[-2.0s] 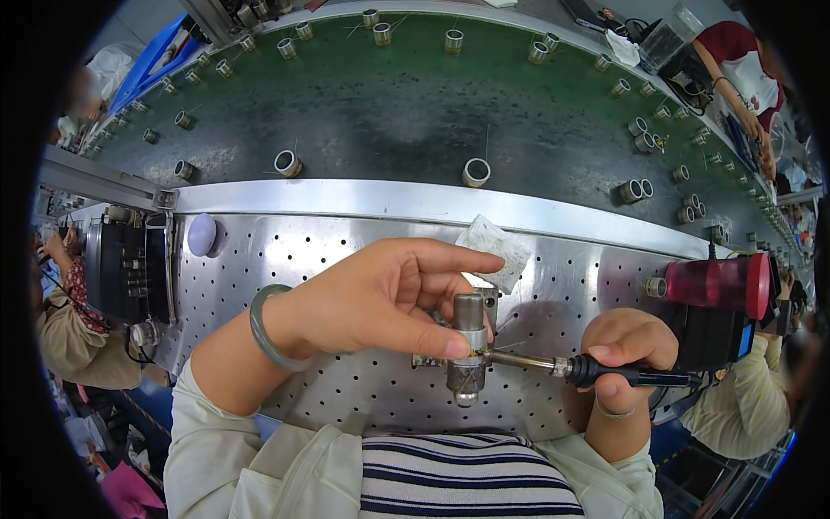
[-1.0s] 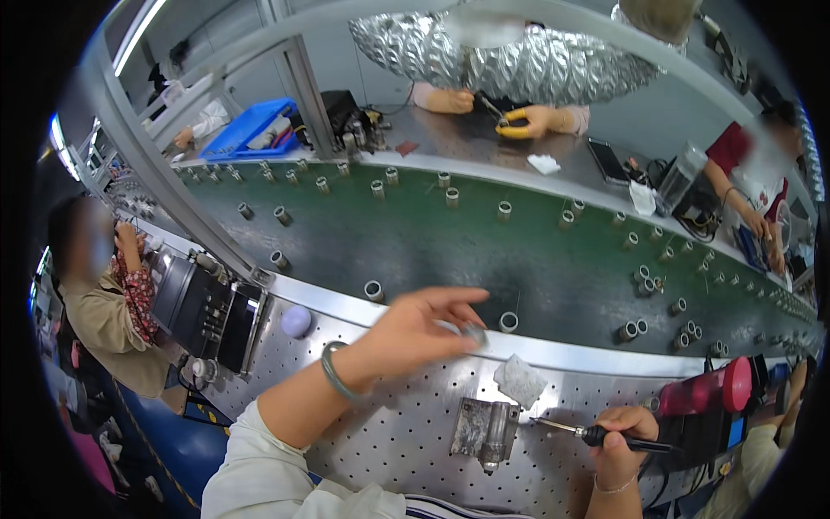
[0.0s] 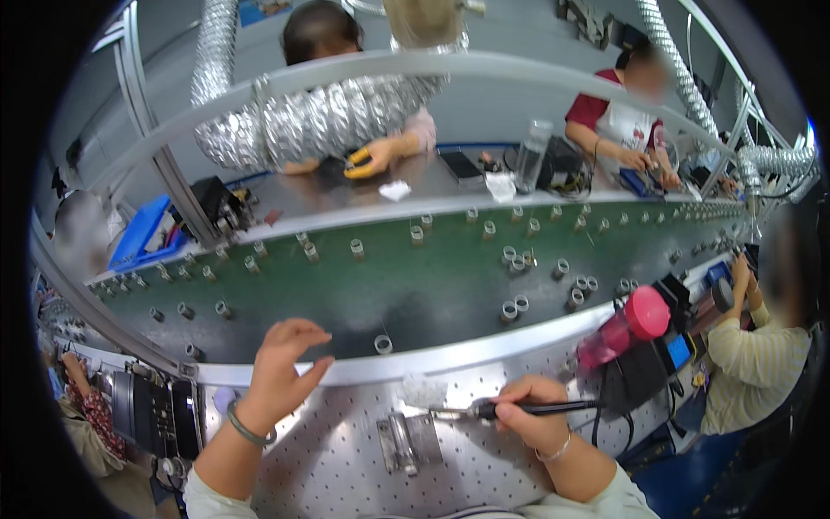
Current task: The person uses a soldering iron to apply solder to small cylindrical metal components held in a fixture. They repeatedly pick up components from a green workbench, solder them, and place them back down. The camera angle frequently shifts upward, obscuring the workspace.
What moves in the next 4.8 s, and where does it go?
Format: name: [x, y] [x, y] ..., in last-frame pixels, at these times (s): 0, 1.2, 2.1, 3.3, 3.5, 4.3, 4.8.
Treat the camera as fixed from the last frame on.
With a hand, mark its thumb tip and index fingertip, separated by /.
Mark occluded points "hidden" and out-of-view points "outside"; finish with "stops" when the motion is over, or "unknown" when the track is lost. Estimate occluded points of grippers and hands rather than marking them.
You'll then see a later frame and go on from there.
black-handled soldering iron: [493, 409] [506, 420] [502, 423] [489, 436] stops
small metal cylinder with wire leads: [510, 311] [372, 402] [405, 435] stops
left hand: [326, 360]/[323, 337] [366, 409]/[376, 393] [397, 438]/[417, 381] [401, 449]/[398, 436] [400, 453]/[397, 438] [396, 435]/[423, 396] [403, 435]/[424, 394]
right hand: [497, 410]/[500, 405] [505, 425]/[514, 410] [514, 418]/[514, 406] [496, 444]/[495, 420] stops

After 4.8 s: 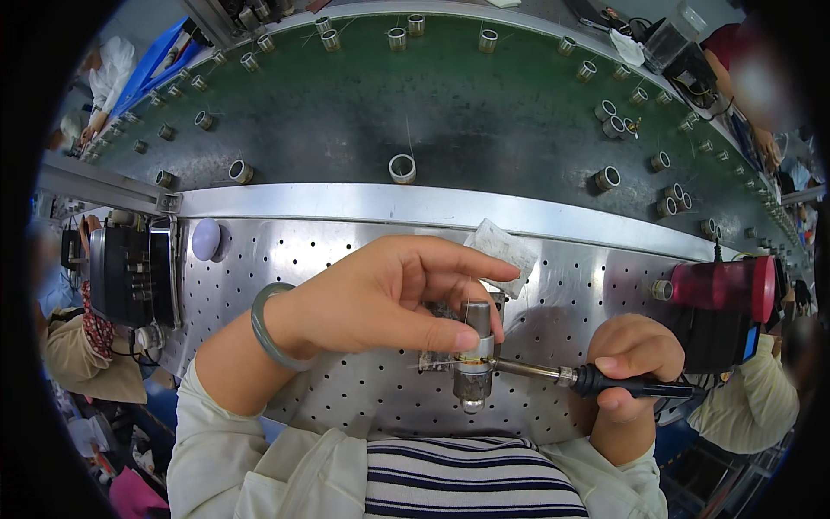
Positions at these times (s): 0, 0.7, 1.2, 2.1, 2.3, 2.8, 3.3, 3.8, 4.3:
black-handled soldering iron: [590, 380] [607, 349] [614, 337] [598, 326] [606, 328] [603, 323] [600, 301] [596, 282] [592, 265]
small metal cylinder with wire leads: [476, 350] [474, 363] [471, 371] stops
left hand: [472, 348]/[513, 276] [463, 364]/[521, 269] [417, 226]/[436, 217] [429, 205]/[410, 248] [427, 199]/[408, 242] [425, 194]/[415, 230] [432, 205]/[423, 204] [335, 49]/[336, 18] unknown
right hand: [589, 399]/[605, 364] [625, 346]/[624, 334] [626, 326]/[626, 329] [645, 326]/[638, 336] [646, 321]/[638, 336] [645, 319]/[637, 327] [647, 325]/[640, 336] [640, 306]/[647, 309] [642, 289]/[646, 288]

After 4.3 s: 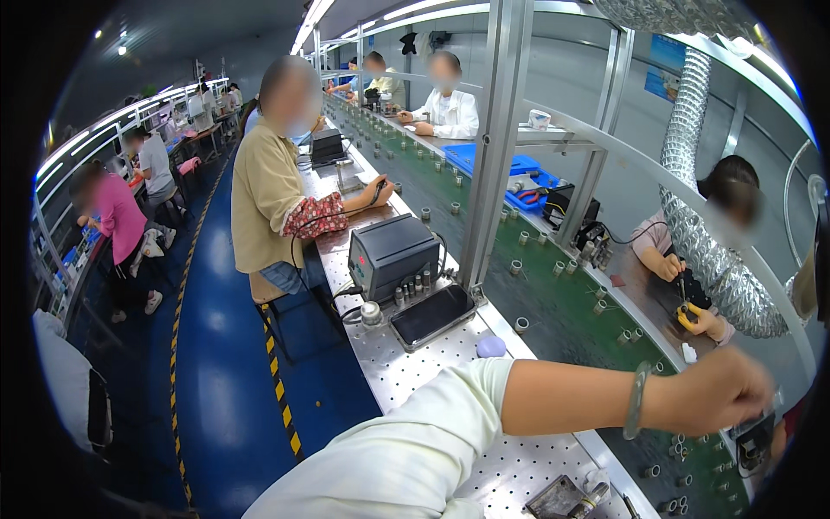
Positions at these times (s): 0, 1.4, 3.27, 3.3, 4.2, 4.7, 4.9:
black-handled soldering iron: [632, 509] [628, 512] outside outside outside stops
left hand: [751, 405]/[763, 393] [608, 436]/[576, 439] [601, 442]/[573, 444] [599, 443]/[574, 444] [584, 499]/[602, 492] stops

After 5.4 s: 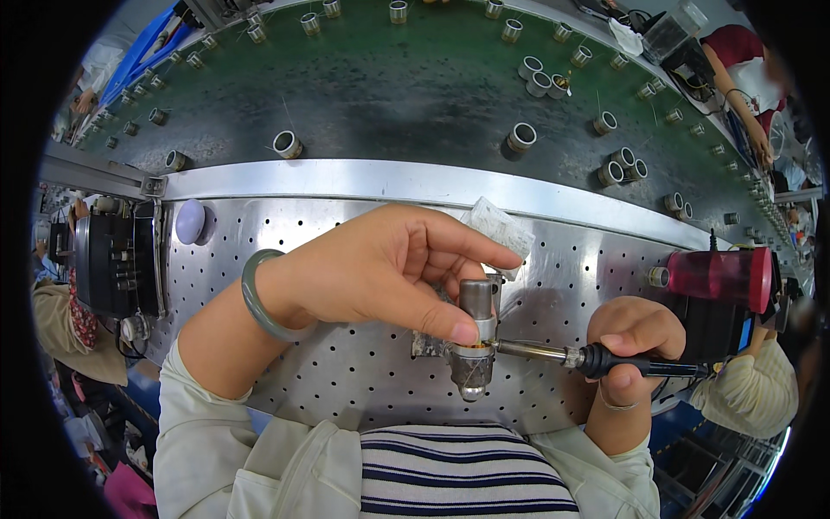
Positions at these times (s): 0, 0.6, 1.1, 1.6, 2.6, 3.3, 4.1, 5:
black-handled soldering iron: [595, 361] [601, 362] [595, 362] [601, 359] [635, 323] [614, 302] [608, 320] [606, 332]
small metal cylinder with wire leads: [476, 335] [479, 334] [476, 336] [477, 336] [371, 117] [178, 102] stops
bunch of three metal cylinders: [542, 79] [542, 79] [542, 79] [542, 79] [542, 79] [542, 79] [523, 59] [306, 59]
left hand: [471, 342]/[512, 264] [471, 346]/[512, 263] [467, 344]/[509, 262] [472, 343]/[512, 262] [372, 131]/[386, 92] [388, 82]/[398, 40] [498, 82]/[533, 54] [298, 74]/[320, 23]
right hand: [601, 377]/[614, 340] [602, 385]/[616, 345] [598, 383]/[613, 344] [609, 380]/[618, 343] [661, 330]/[651, 308] [628, 302]/[629, 293] [620, 326]/[624, 308] [614, 339]/[621, 317]

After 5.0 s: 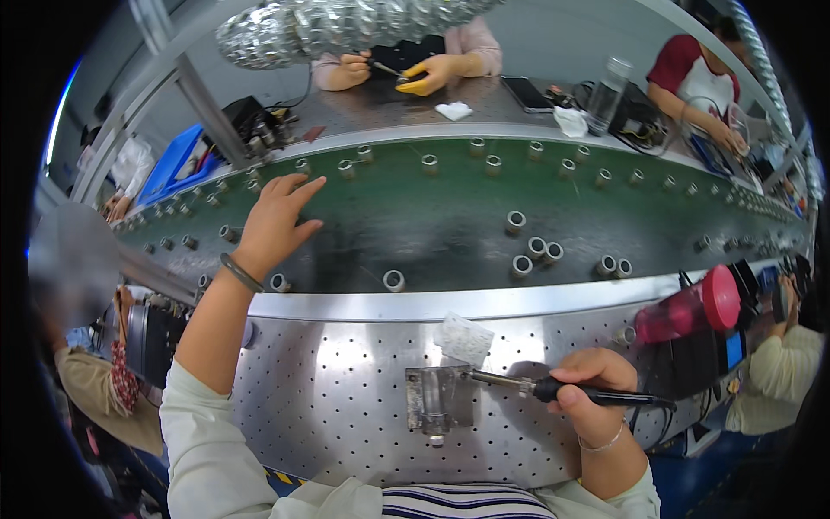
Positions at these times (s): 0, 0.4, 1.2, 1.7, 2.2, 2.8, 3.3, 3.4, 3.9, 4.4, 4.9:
black-handled soldering iron: [547, 389] [552, 377] [552, 387] [539, 409] [537, 412] [538, 414] [538, 412] [538, 412] [557, 405] [540, 405] [540, 409]
bunch of three metal cylinders: [339, 228] [282, 242] stops
small metal cylinder with wire leads: [515, 222] [518, 221] [434, 379] [434, 392] [438, 392] stops
left hand: [319, 225]/[328, 185] [512, 232]/[527, 209] [434, 379]/[457, 361] [434, 406]/[452, 377] [433, 410]/[433, 396] [430, 413]/[427, 401] [435, 401]/[467, 361] [436, 400]/[469, 354] [432, 404]/[467, 341] stops
right hand: [555, 393]/[560, 376] [559, 385]/[566, 369] [567, 386]/[568, 374] [550, 415]/[555, 394] [544, 423]/[550, 397] [541, 431]/[550, 399] [541, 430]/[549, 399] [540, 429]/[548, 399] [564, 415]/[570, 389] [548, 416]/[554, 389] [546, 424]/[550, 392]

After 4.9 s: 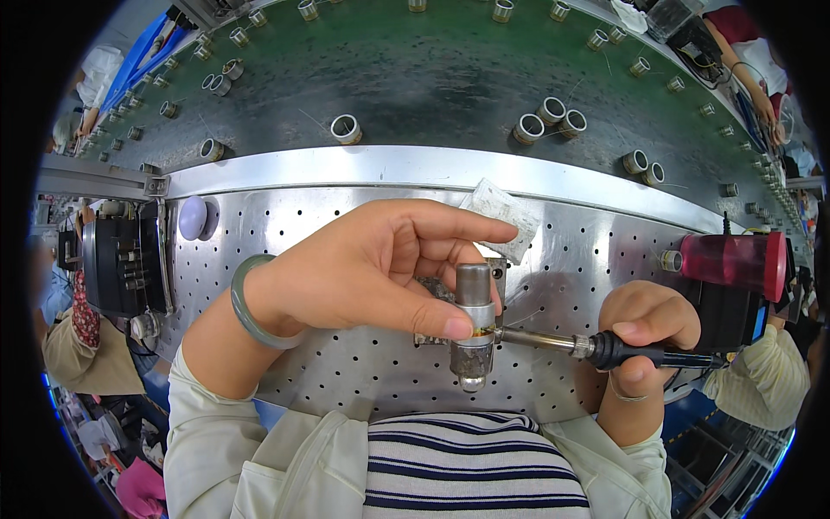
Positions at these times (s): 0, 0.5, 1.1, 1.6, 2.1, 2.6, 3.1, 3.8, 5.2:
black-handled soldering iron: [606, 349] [601, 353] [603, 353] [600, 357] [596, 359] [597, 357] [646, 328] [626, 313] [620, 330]
small metal cylinder with wire leads: [476, 323] [473, 322] [475, 324] [471, 324] [469, 326] [468, 326] [428, 180] [243, 62] [243, 62]
small metal cylinder with wire leads: [551, 110] [551, 110] [551, 110] [551, 110] [551, 110] [551, 110] [551, 110] [551, 110] [470, 331]
left hand: [463, 335]/[507, 234] [461, 337]/[505, 236] [467, 339]/[506, 235] [465, 338]/[504, 234] [464, 338]/[501, 236] [469, 338]/[504, 236] [421, 191]/[445, 113] [467, 123]/[464, 80] [448, 336]/[512, 245]
right hand: [611, 372]/[624, 328] [600, 376]/[620, 334] [602, 381]/[622, 335] [596, 386]/[618, 340] [595, 384]/[618, 341] [596, 383]/[616, 338] [673, 346]/[662, 315] [644, 319]/[647, 299] [635, 341]/[640, 313]

